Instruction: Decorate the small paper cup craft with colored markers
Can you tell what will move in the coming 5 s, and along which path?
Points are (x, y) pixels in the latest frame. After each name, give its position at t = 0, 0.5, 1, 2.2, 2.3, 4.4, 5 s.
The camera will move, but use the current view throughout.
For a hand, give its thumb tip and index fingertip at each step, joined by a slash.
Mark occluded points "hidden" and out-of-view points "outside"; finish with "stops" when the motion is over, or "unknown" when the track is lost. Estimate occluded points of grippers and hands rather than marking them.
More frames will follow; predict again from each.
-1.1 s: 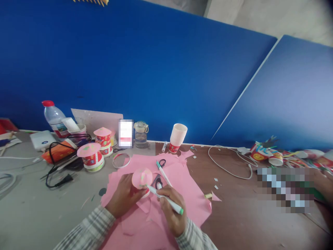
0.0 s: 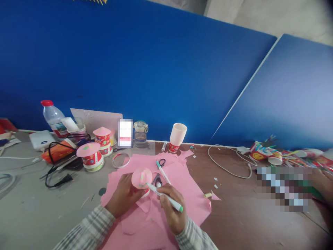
red paper cup craft with pink roof: (142, 181) (142, 181) (142, 182) (142, 182) (142, 182) (144, 184) (145, 189)
white marker with green end: (165, 197) (165, 196) (169, 192) (173, 188) (174, 189) (167, 193) (160, 193)
left hand: (145, 190)/(143, 176) (145, 190)/(143, 175) (146, 190)/(142, 171) (139, 190)/(140, 173) (139, 190)/(140, 173) (146, 194)/(144, 176) (149, 200)/(147, 180)
right hand: (162, 194)/(156, 193) (162, 194)/(156, 193) (166, 190)/(161, 187) (171, 187)/(167, 176) (170, 187)/(166, 177) (157, 196)/(161, 179) (150, 195)/(152, 181)

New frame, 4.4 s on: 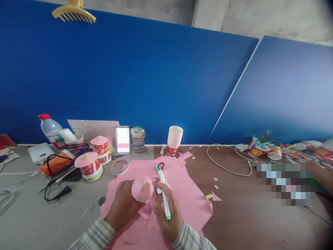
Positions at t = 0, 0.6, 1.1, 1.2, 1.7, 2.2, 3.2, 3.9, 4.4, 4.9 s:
red paper cup craft with pink roof: (143, 190) (144, 196) (144, 195) (143, 195) (144, 197) (145, 198) (142, 194) (133, 188) (134, 189) (138, 191)
white marker with green end: (165, 199) (159, 198) (158, 199) (158, 199) (159, 197) (160, 199) (166, 197) (165, 195) (162, 196) (159, 196)
left hand: (146, 201)/(142, 183) (149, 207)/(146, 186) (148, 205)/(147, 186) (149, 206)/(147, 186) (150, 208)/(148, 188) (150, 209)/(148, 189) (148, 204)/(143, 185) (134, 189)/(131, 180) (131, 188)/(135, 181) (132, 191)/(137, 184)
right hand: (155, 202)/(158, 185) (148, 202)/(149, 187) (147, 204)/(149, 189) (147, 204)/(149, 188) (148, 203)/(150, 188) (150, 201)/(150, 188) (157, 197)/(157, 188) (158, 196)/(158, 186) (154, 199)/(155, 186) (152, 201)/(152, 187)

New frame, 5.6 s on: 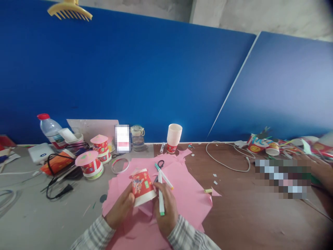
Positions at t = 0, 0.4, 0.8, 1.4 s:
red paper cup craft with pink roof: (143, 187) (154, 177) (162, 175) (161, 175)
white marker with green end: (161, 194) (170, 189) (174, 187) (175, 185)
left hand: (134, 193)/(143, 178) (133, 187)/(135, 178) (137, 191)/(139, 180) (141, 196)/(144, 188)
right hand: (157, 198)/(153, 185) (163, 190)/(163, 180) (165, 182)/(166, 175) (166, 181)/(167, 175)

